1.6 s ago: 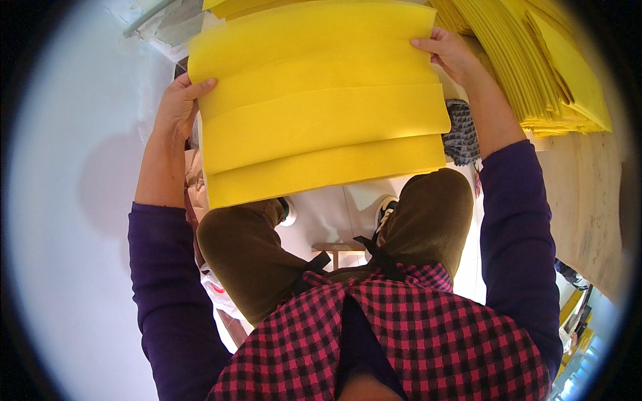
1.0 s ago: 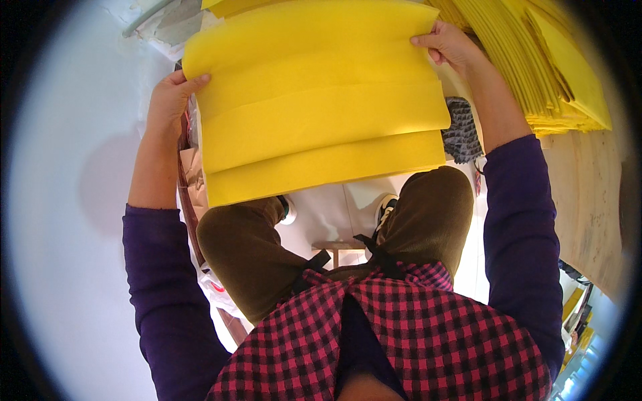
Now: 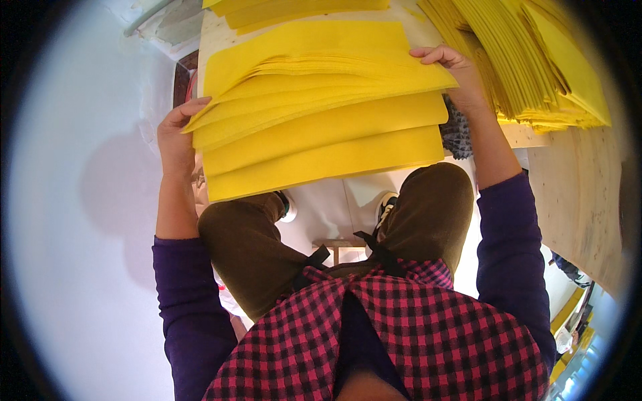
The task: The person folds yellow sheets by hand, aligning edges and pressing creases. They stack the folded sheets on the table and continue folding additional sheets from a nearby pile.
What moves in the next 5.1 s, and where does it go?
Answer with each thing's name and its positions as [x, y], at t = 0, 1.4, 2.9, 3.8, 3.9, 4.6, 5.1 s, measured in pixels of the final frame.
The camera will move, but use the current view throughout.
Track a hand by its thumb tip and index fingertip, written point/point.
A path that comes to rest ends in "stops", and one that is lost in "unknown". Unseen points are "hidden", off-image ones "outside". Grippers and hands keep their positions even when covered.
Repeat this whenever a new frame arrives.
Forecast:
folded bundle of yellow sheets: [319, 95] [332, 92] [331, 96] [327, 101] [327, 101] [317, 105] [301, 113]
left hand: [205, 112]/[204, 106] [281, 86]/[272, 66] [271, 98]/[278, 76] [279, 127]/[278, 86] [279, 127]/[277, 87] [273, 129]/[273, 90] [238, 102]/[250, 84]
right hand: [424, 66]/[424, 63] [463, 54]/[441, 39] [410, 39]/[401, 34] [409, 83]/[410, 58] [408, 84]/[408, 56] [380, 109]/[371, 88] [379, 110]/[376, 100]

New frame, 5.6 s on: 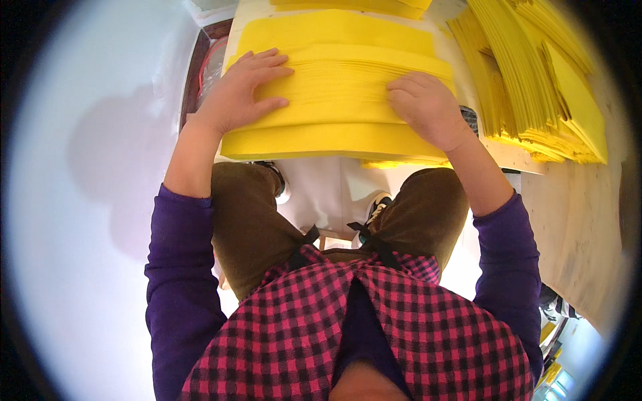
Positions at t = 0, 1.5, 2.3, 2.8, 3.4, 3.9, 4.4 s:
folded bundle of yellow sheets: [336, 86] [343, 88] [336, 88] [339, 86] [343, 87] [350, 90] [351, 88]
left hand: [282, 97]/[290, 69] [315, 79]/[304, 51] [297, 77]/[276, 51] [311, 62]/[285, 31] [303, 76]/[274, 51] unknown

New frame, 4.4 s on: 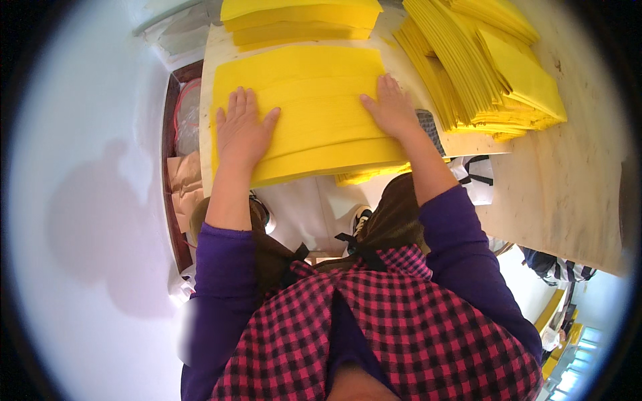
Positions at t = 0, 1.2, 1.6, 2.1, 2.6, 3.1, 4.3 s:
folded bundle of yellow sheets: [316, 113] [307, 104] [338, 46] [352, 46] [369, 99] [354, 146] [360, 139]
left hand: [274, 111]/[246, 89] [241, 102]/[211, 75] [265, 32]/[239, 7] [328, 35]/[320, 26] [307, 105]/[327, 102] [327, 192]/[336, 184] [398, 197]/[404, 163]
right hand: [362, 96]/[383, 77] [309, 83]/[312, 72] [377, 1]/outside [380, 45]/[376, 26] [404, 29]/[390, 23] [387, 126]/[372, 125] [381, 191]/[366, 187]

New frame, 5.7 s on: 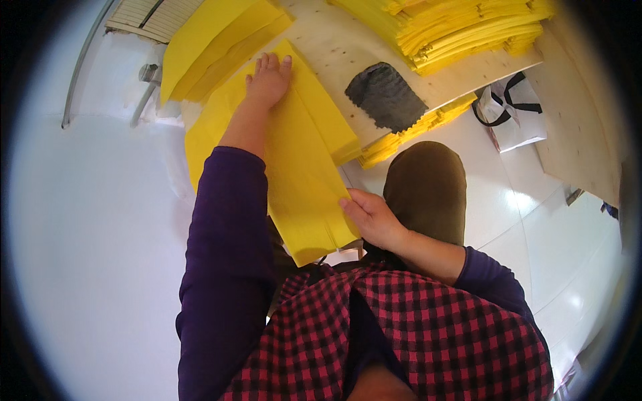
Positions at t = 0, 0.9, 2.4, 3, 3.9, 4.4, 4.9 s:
folded bundle of yellow sheets: [301, 165] [319, 186] outside outside outside stops
left hand: [289, 57]/[273, 53] [285, 142]/[296, 131] outside outside [213, 217]/[202, 197] [219, 234]/[207, 220] [209, 230]/[202, 218]
right hand: [342, 201]/[332, 200] [377, 218]/[384, 213] unknown

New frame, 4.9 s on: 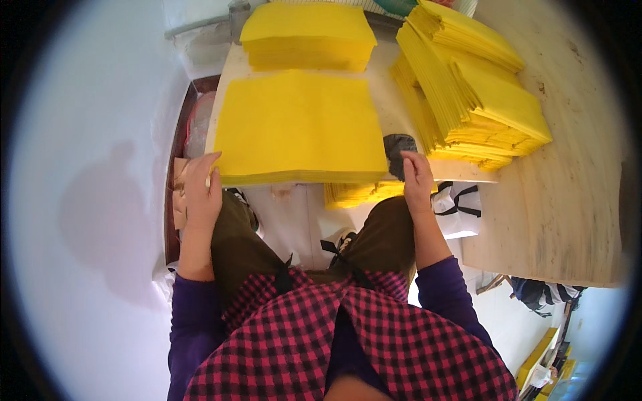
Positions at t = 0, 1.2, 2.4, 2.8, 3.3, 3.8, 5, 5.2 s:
left hand: [214, 170]/[217, 154] [230, 105]/[232, 100] [227, 121]/[228, 117] [233, 104]/[234, 101] [226, 109]/[226, 106] [222, 122]/[222, 119] [230, 137]/[236, 123] [235, 147]/[240, 129]
right hand: [406, 158]/[404, 152] [366, 92]/[367, 91] [370, 110]/[371, 106] [364, 96]/[366, 93] [365, 100]/[366, 99] [366, 106]/[368, 103] [363, 130]/[364, 114] [357, 145]/[361, 124]

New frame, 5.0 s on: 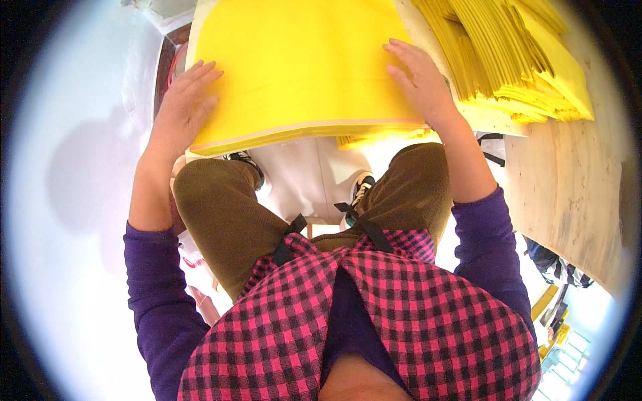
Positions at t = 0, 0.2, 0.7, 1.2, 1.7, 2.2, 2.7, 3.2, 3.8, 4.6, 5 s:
left hand: [209, 93]/[215, 73] [218, 104]/[222, 79] [218, 107]/[220, 82] [217, 107]/[219, 84] [216, 109]/[218, 87] [215, 107]/[218, 87] [211, 107]/[215, 86] [175, 79]/[195, 67] [202, 94]/[190, 73] [200, 103]/[191, 74] [197, 104]/[191, 74]
right hand: [390, 67]/[390, 47] [382, 85]/[386, 59] [379, 96]/[382, 70] [379, 97]/[383, 71] [379, 97]/[382, 72] [407, 82]/[410, 63] [431, 79]/[422, 71] [430, 55]/[414, 51] [425, 59]/[413, 52] [402, 76]/[409, 58] [401, 78]/[403, 59]

